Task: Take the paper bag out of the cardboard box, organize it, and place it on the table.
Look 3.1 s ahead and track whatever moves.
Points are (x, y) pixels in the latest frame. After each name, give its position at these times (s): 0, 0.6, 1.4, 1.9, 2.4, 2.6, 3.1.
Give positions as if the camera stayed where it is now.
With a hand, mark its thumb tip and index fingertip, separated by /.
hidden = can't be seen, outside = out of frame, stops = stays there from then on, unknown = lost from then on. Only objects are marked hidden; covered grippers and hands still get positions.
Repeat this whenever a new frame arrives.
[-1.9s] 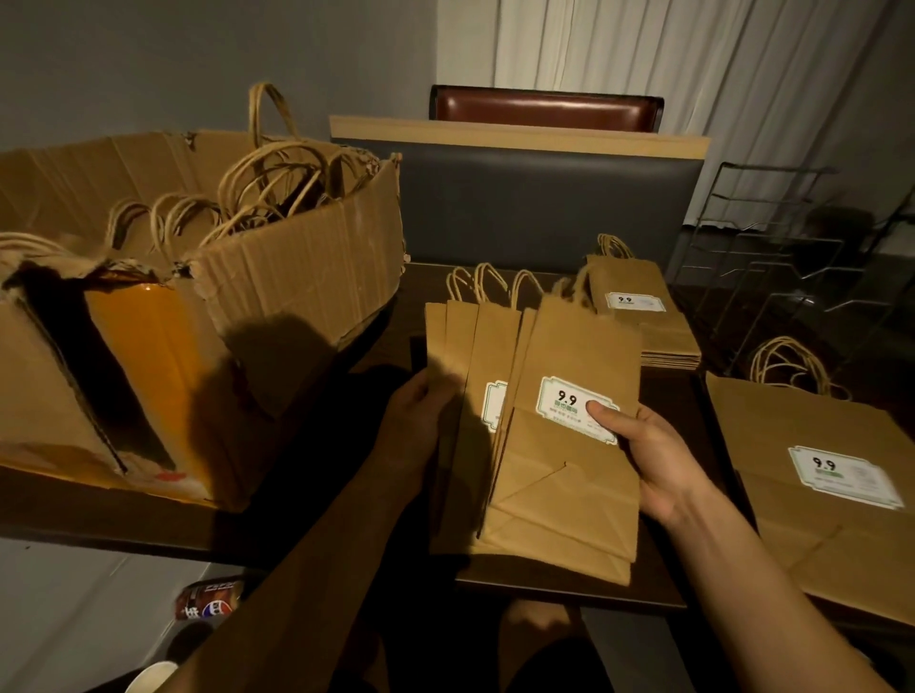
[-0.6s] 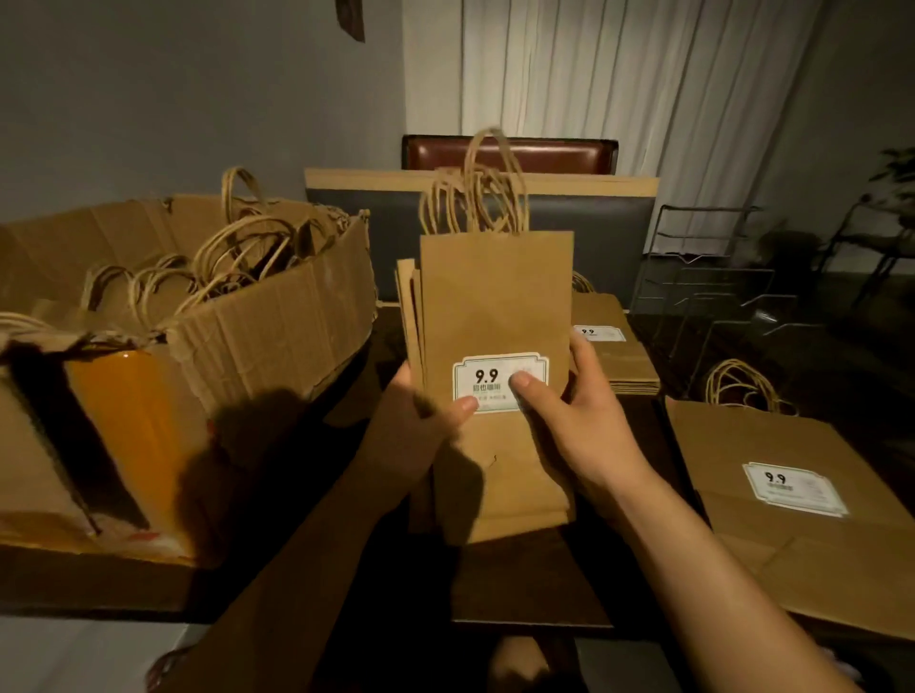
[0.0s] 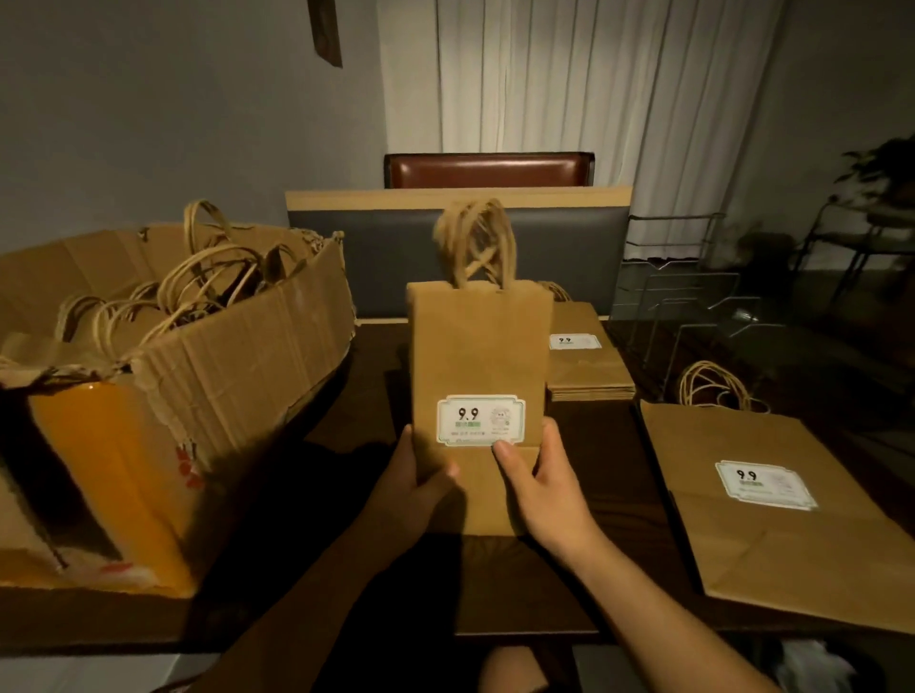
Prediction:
stack of narrow brown paper bags: (479, 404) (571, 311) (577, 340) (600, 308) (574, 343) stops
left hand: (458, 462)/(418, 413) (565, 331)/(552, 308) (579, 347)/(542, 326) (575, 320)/(575, 279) (571, 344)/(546, 320) (565, 328)/(531, 323) (593, 391)/(551, 329)
right hand: (501, 444)/(509, 418) (596, 315)/(594, 311) (601, 347)/(602, 350) (611, 322)/(624, 307) (598, 347)/(602, 348) (602, 340)/(607, 345) (608, 333)/(612, 352)

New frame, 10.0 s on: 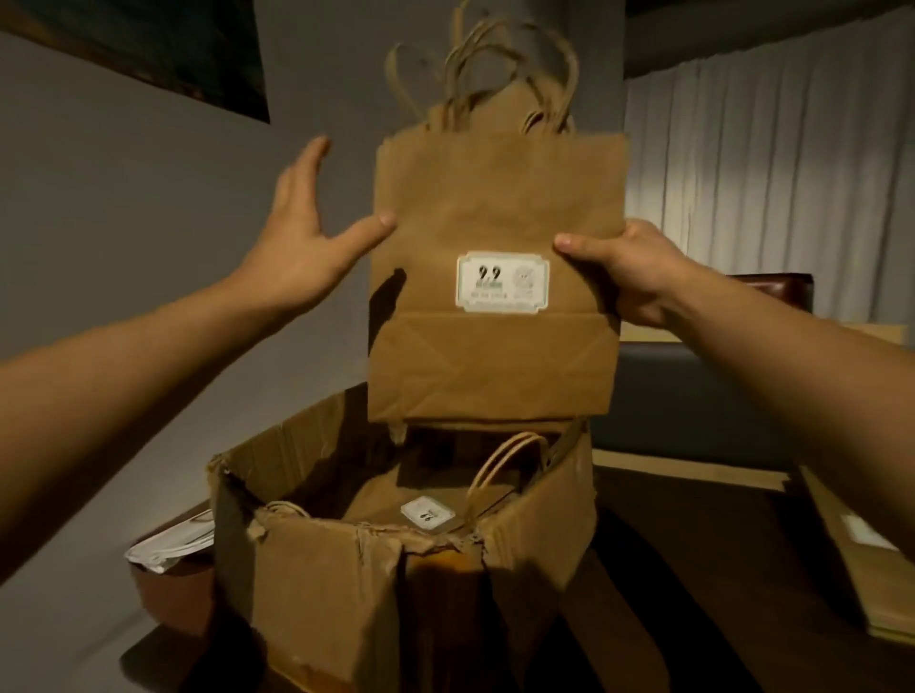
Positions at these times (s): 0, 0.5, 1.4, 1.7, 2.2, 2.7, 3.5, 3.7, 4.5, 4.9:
large brown paper bag: (497, 279) (837, 406) (901, 692) outside outside hidden hidden hidden hidden hidden
large brown paper bag: hidden (696, 447) outside outside outside outside outside stops
few small brown paper bags: (479, 111) outside outside outside outside outside outside outside outside outside
left hand: (404, 213)/(339, 139) (733, 386)/(734, 369) (637, 592)/(664, 595) (799, 603)/(825, 630) outside outside outside/(683, 647) outside/(672, 640) (662, 641)/(657, 616) (747, 601)/(783, 609)
right hand: (558, 236)/(564, 223) outside outside outside outside outside outside outside (785, 674)/(797, 643) (813, 665)/(772, 602)

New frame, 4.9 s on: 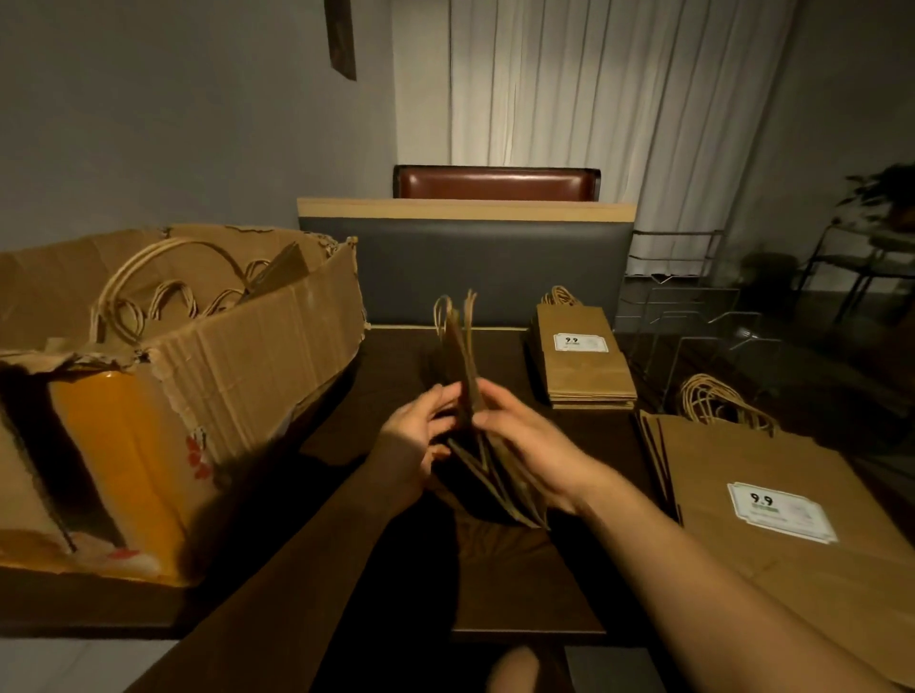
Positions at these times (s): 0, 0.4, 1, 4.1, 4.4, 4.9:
few small brown paper bags: (479, 429) (487, 372) (466, 374) hidden hidden hidden
left hand: (448, 389)/(471, 388) (455, 404)/(442, 369) (443, 432)/(424, 378) (157, 395)/(152, 398) (180, 378)/(178, 384) (182, 371)/(187, 377)
right hand: (468, 414)/(461, 384) (512, 410)/(507, 372) (487, 422)/(509, 365) (247, 356)/(203, 352) (234, 353)/(214, 343) (215, 353)/(206, 350)

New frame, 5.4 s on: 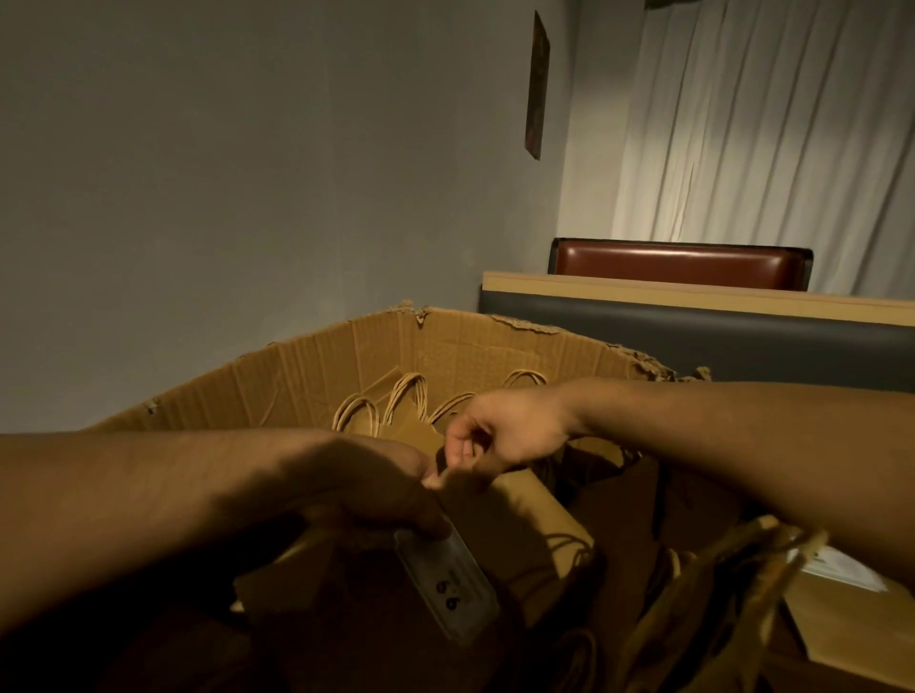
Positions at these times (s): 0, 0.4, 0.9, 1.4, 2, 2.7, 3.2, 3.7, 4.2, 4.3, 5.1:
bunch of small brown paper bags: (422, 579) (392, 505) (381, 504) (371, 502) (527, 225) hidden outside outside outside outside outside
left hand: (437, 525)/(436, 516) (403, 448)/(400, 444) unknown
right hand: (472, 479)/(453, 470) (505, 449)/(477, 412) (522, 509)/(493, 473) (500, 452)/(481, 438) outside unknown

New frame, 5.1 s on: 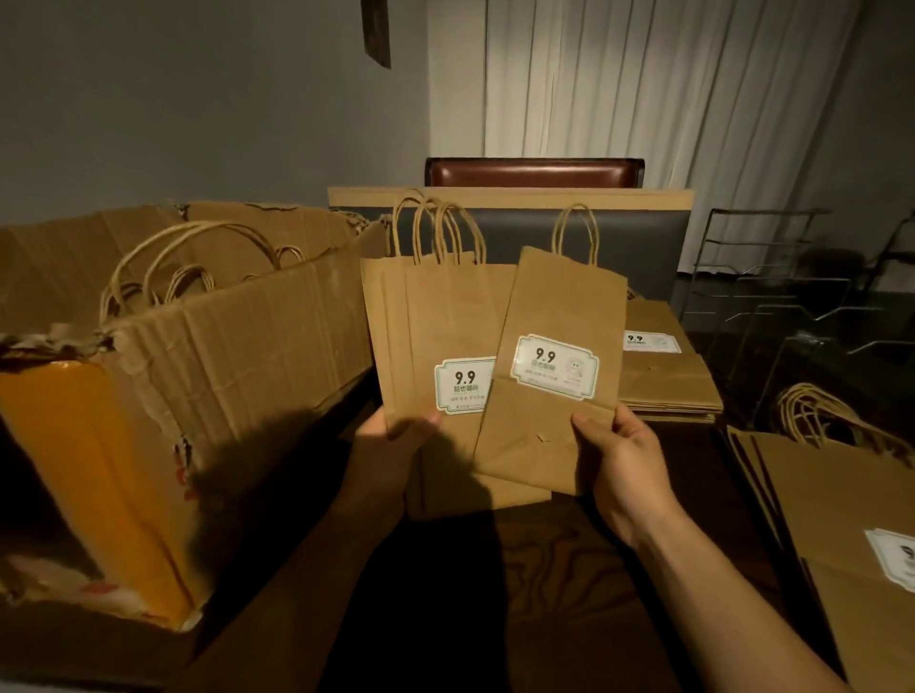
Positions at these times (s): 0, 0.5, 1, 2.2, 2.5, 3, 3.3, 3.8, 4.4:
bunch of small brown paper bags: (493, 379) (512, 384) (512, 378) (516, 398) (546, 352) (487, 372) (494, 378) (516, 318) (519, 350)
left hand: (440, 417)/(436, 408) (441, 409)/(440, 400) (431, 406)/(435, 394) (424, 386)/(474, 407) (446, 410)/(455, 396) (484, 454)/(452, 388) (487, 457)/(457, 400) (502, 369)/(468, 307) (517, 375)/(494, 339)
right hand: (573, 419)/(568, 391) (608, 415)/(610, 380) (605, 398)/(608, 365) (566, 414)/(570, 382) (595, 397)/(608, 361) (529, 445)/(535, 399) (522, 451)/(535, 402) (542, 375)/(565, 317) (534, 373)/(549, 351)

